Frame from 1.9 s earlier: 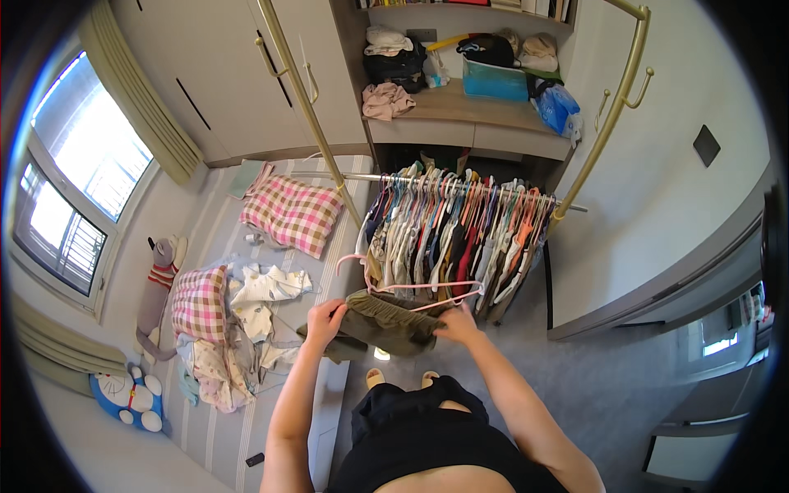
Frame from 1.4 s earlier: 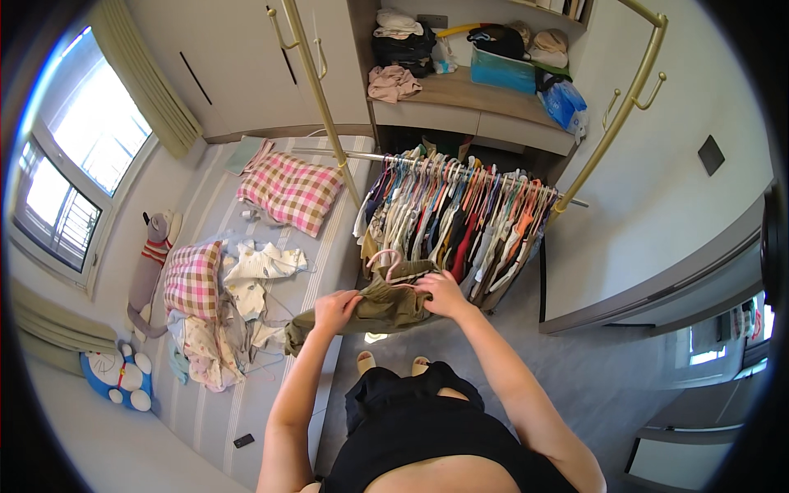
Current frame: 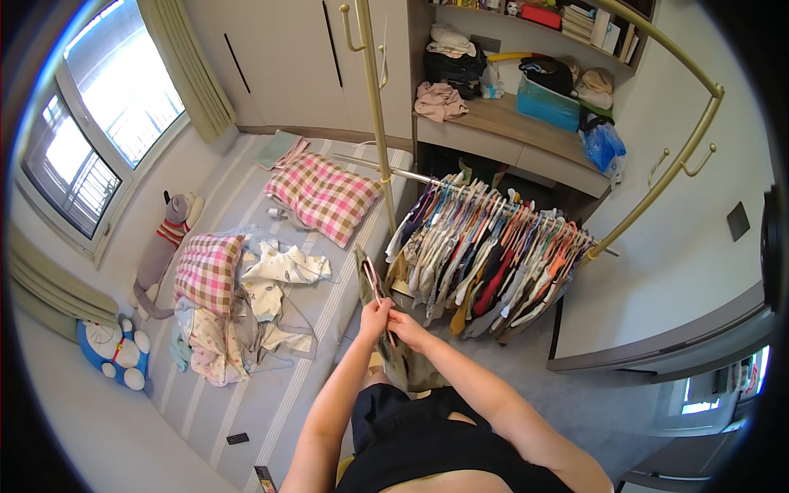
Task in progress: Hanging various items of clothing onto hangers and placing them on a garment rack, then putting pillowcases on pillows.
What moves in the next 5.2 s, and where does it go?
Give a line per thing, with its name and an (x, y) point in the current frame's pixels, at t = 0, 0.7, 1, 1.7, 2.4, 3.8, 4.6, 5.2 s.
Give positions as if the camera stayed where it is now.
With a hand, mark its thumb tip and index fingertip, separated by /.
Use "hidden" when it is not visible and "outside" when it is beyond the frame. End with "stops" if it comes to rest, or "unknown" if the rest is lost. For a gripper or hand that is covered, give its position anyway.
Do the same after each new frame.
olive green garment: (392, 345) (361, 265) (377, 255) (392, 246) stops
pink plastic hanger: (375, 286) (365, 234) (386, 215) hidden hidden hidden hidden hidden
white and blue baby garment: (279, 274) (279, 274) (279, 274) (279, 274) (279, 274) (260, 291) (375, 336) (393, 329)
thin wire hanger: hidden hidden hidden hidden (320, 281) (294, 282) (389, 277) (407, 282)
left hand: (386, 296)/(388, 302) (361, 242)/(362, 253) (385, 223)/(387, 233) (414, 223)/(413, 223) (299, 325)/(301, 324) (273, 320)/(273, 320) (330, 321)/(331, 316) (362, 329)/(359, 304)
right hand: (382, 318)/(375, 310) (399, 238)/(394, 231) (421, 257)/(420, 257) (420, 260)/(417, 262) (324, 294)/(323, 290) (304, 300)/(307, 297) (400, 301)/(406, 301) (430, 317)/(434, 311)

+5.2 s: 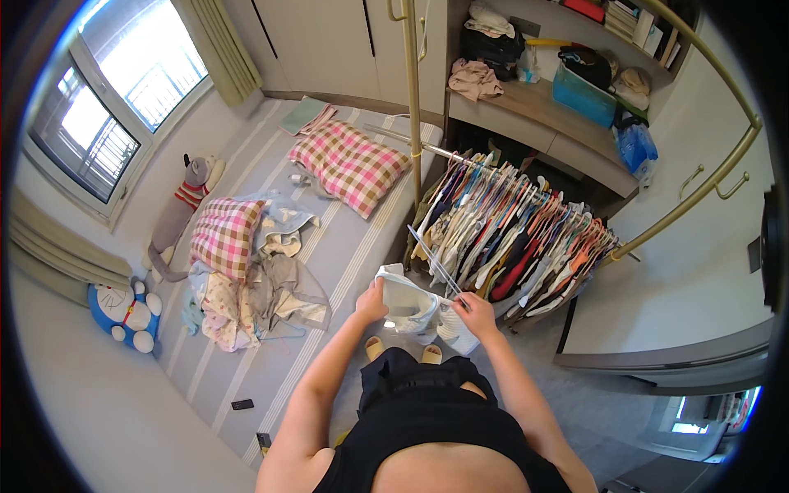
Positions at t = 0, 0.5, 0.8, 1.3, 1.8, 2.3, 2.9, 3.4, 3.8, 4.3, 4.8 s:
white and blue baby garment: (415, 308) (385, 294) (386, 292) (408, 287) (412, 285) (411, 295) (417, 295) (392, 296) (392, 300) (410, 291) (407, 289)
thin wire hanger: (435, 263) (403, 295) (411, 302) (418, 278) (434, 274) (437, 278) (442, 262) (407, 253) (415, 269) (385, 279) (386, 261)
left hand: (383, 304)/(383, 278) (372, 297)/(364, 269) (372, 294)/(362, 270) (386, 268)/(383, 266) (412, 273)/(419, 264) (428, 288)/(438, 274) (402, 278)/(391, 284) (372, 281)/(366, 289) (377, 288)/(372, 291) (351, 288)/(347, 292) (362, 278)/(356, 289)
right hand: (454, 301)/(459, 295) (437, 307)/(436, 300) (437, 301)/(435, 298) (438, 286)/(437, 283) (446, 280)/(444, 278) (432, 280)/(432, 279) (463, 266)/(467, 262) (407, 285)/(407, 265) (410, 283)/(412, 270) (460, 266)/(451, 265) (425, 305)/(427, 311)

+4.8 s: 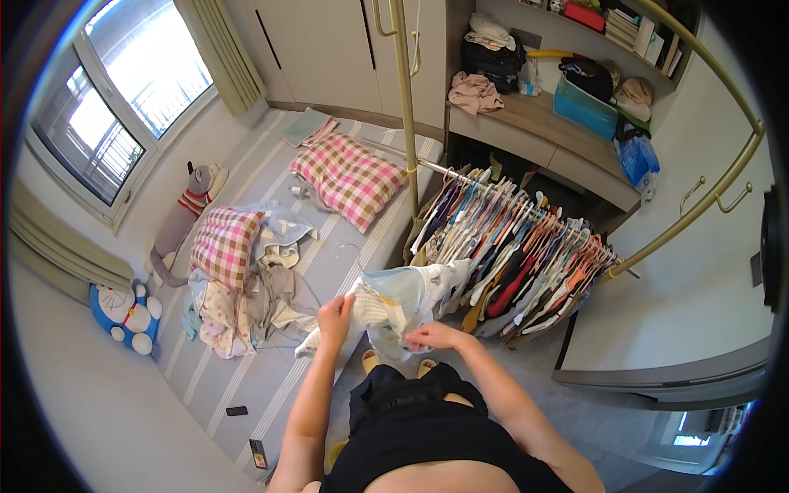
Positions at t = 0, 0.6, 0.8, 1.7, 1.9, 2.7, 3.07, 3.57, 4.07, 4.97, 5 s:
white and blue baby garment: (394, 306) (401, 316) (399, 316) (403, 293) (392, 280) (422, 212) (439, 206) (446, 212) (458, 225) stops
thin wire hanger: (374, 277) (393, 306) (400, 301) (400, 256) (391, 240) (427, 183) hidden hidden hidden hidden hidden
blue hanger: hidden hidden hidden hidden hidden hidden hidden hidden (275, 311) (266, 337) (265, 338)
left hand: (350, 293)/(344, 304) (371, 300)/(370, 298) (359, 295)/(359, 288) (397, 287)/(388, 270) (388, 280)/(383, 252) (410, 214)/(413, 201) (427, 216)/(432, 198) (451, 233)/(452, 215) (423, 238)/(422, 224) (284, 338)/(274, 342) (286, 337)/(274, 342)
right hand: (413, 322)/(416, 328) (412, 306)/(415, 305) (422, 304)/(425, 303) (399, 260)/(391, 256) (389, 242)/(382, 238) (429, 241)/(429, 238) (455, 241)/(454, 240) (491, 230)/(504, 226) (433, 242)/(432, 239) (293, 307)/(293, 309) (293, 309)/(293, 311)

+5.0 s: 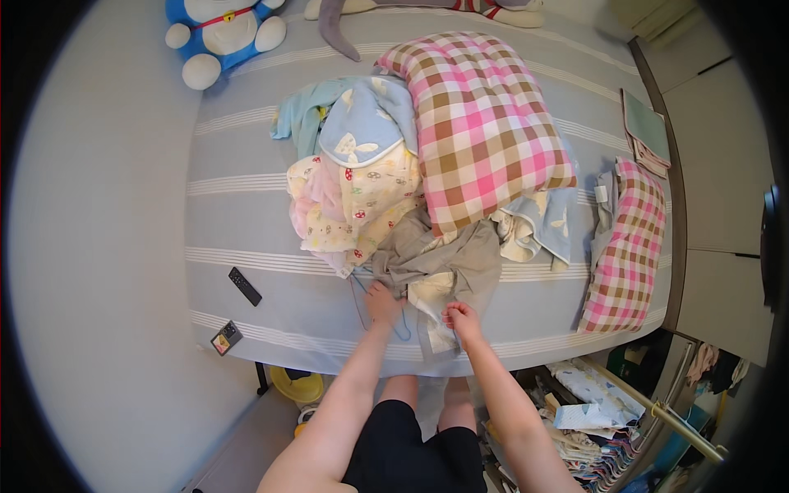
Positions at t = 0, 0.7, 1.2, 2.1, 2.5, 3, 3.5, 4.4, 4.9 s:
blue hanger: (385, 311) (453, 317) (555, 314) (555, 304) (569, 279) (531, 283) (459, 287) (517, 244) (559, 251)
thin pink hanger: (446, 323) (455, 285) (512, 324) (530, 305) (521, 286) (484, 305) (432, 330) hidden hidden
pink checkered pillow: (483, 123) (483, 123) (484, 114) (512, 277) (512, 277) (512, 277) (504, 306) (491, 278) (496, 287)
blue animal-print blanket: (369, 123) (369, 123) (369, 123) (369, 123) (448, 119) (510, 199) (374, 174) (406, 168) (357, 107)
cream and pink floral blanket: (349, 207) (349, 207) (349, 207) (349, 207) (322, 199) (409, 287) (332, 291) (343, 293) (314, 241)
left hand: (396, 291)/(376, 277) (455, 337)/(456, 322) (457, 167)/(413, 144) (453, 268)/(444, 249) (408, 170)/(383, 147) (530, 320)/(528, 302) (235, 270)/(229, 256) (409, 210)/(402, 212) (240, 161)/(257, 151)
right hand: (449, 305)/(445, 302) (460, 303)/(456, 299) (523, 310)/(517, 310) (521, 296)/(534, 284) (530, 292)/(531, 282) (554, 277)/(548, 272) (426, 274)/(430, 263) (487, 245)/(490, 245) (537, 261)/(535, 258)

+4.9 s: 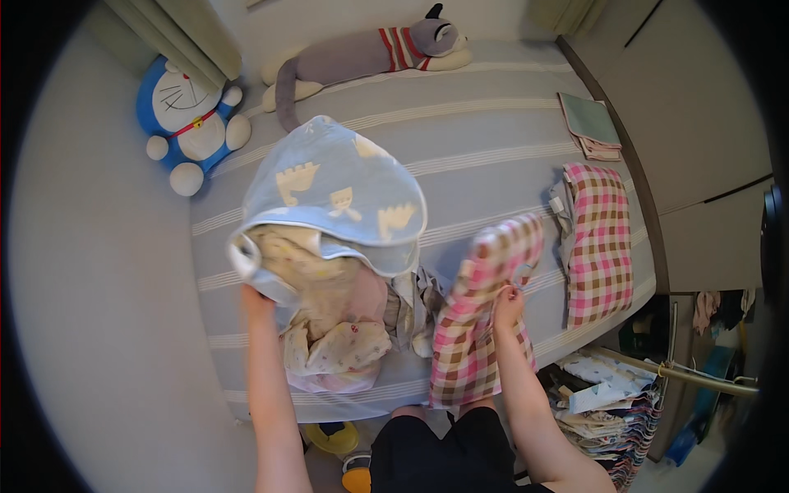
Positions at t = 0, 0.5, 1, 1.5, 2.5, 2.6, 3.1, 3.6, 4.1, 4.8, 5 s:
blue hanger: (518, 279) (439, 275) (433, 291) (447, 310) (440, 309) (445, 310) (531, 390) (562, 462) (577, 483) (612, 440) (624, 418)
thin pink hanger: hidden (420, 301) (426, 315) (436, 291) (458, 279) (462, 279) (556, 378) (578, 462) (594, 484) (617, 434) (638, 412)
pink checkered pillow: (485, 314) (463, 299) stops
pink checkered pillow: (598, 244) (598, 244) (598, 244) (598, 244) (552, 272) (555, 279) (550, 271) stops
blue animal-print blanket: (335, 197) (312, 205) (339, 209) stops
cream and pink floral blanket: (327, 314) (310, 296) (333, 307) stops
left hand: (253, 262)/(264, 251) (222, 279)/(232, 266) (346, 335)/(343, 332) (488, 318)/(485, 311) (449, 320)/(450, 312) (457, 317)/(459, 308) (521, 391)/(518, 386) (563, 458)/(575, 452) (601, 471)/(603, 469) (636, 441)/(629, 439) (646, 411)/(645, 407)
right hand: (512, 285)/(510, 282) (416, 288)/(420, 287) (418, 307)/(419, 296) (549, 298)/(566, 287) (519, 334)/(527, 318) (511, 343)/(518, 327) (560, 388)/(567, 377) (578, 467)/(580, 460) (588, 489)/(592, 484) (617, 427)/(617, 422) (634, 404)/(635, 398)

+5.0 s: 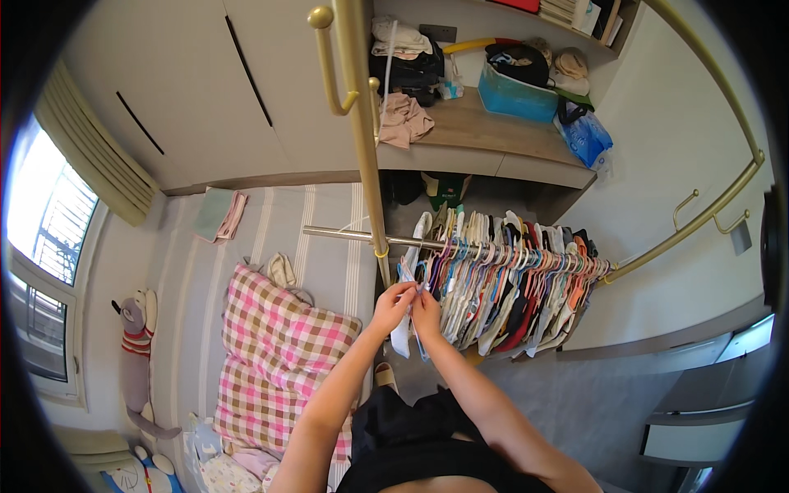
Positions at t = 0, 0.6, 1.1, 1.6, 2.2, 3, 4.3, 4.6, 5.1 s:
pink checkered pillow: (265, 413) (265, 413) (265, 413) (265, 413) (231, 416) stops
pink checkered pillow: (286, 333) (286, 333) (287, 332) (272, 387) (251, 374) (193, 378) stops
gray pillowcase: (280, 272) (280, 272) (280, 272) (280, 272) (280, 272) (272, 307) (301, 462) outside (321, 482)
left hand: (414, 288)/(416, 283) (385, 315)/(388, 312) (305, 374)/(293, 379) (275, 429)/(267, 432) (253, 416)/(246, 412) (301, 398)/(299, 396) (289, 490)/(272, 485) outside (362, 466)/(362, 470)
right hand: (415, 291)/(412, 286) (405, 273)/(411, 263) (366, 359)/(363, 348) (307, 376)/(311, 358) (288, 366)/(290, 375) (295, 333)/(287, 316) (313, 453)/(302, 451) outside (276, 460)/(272, 458)

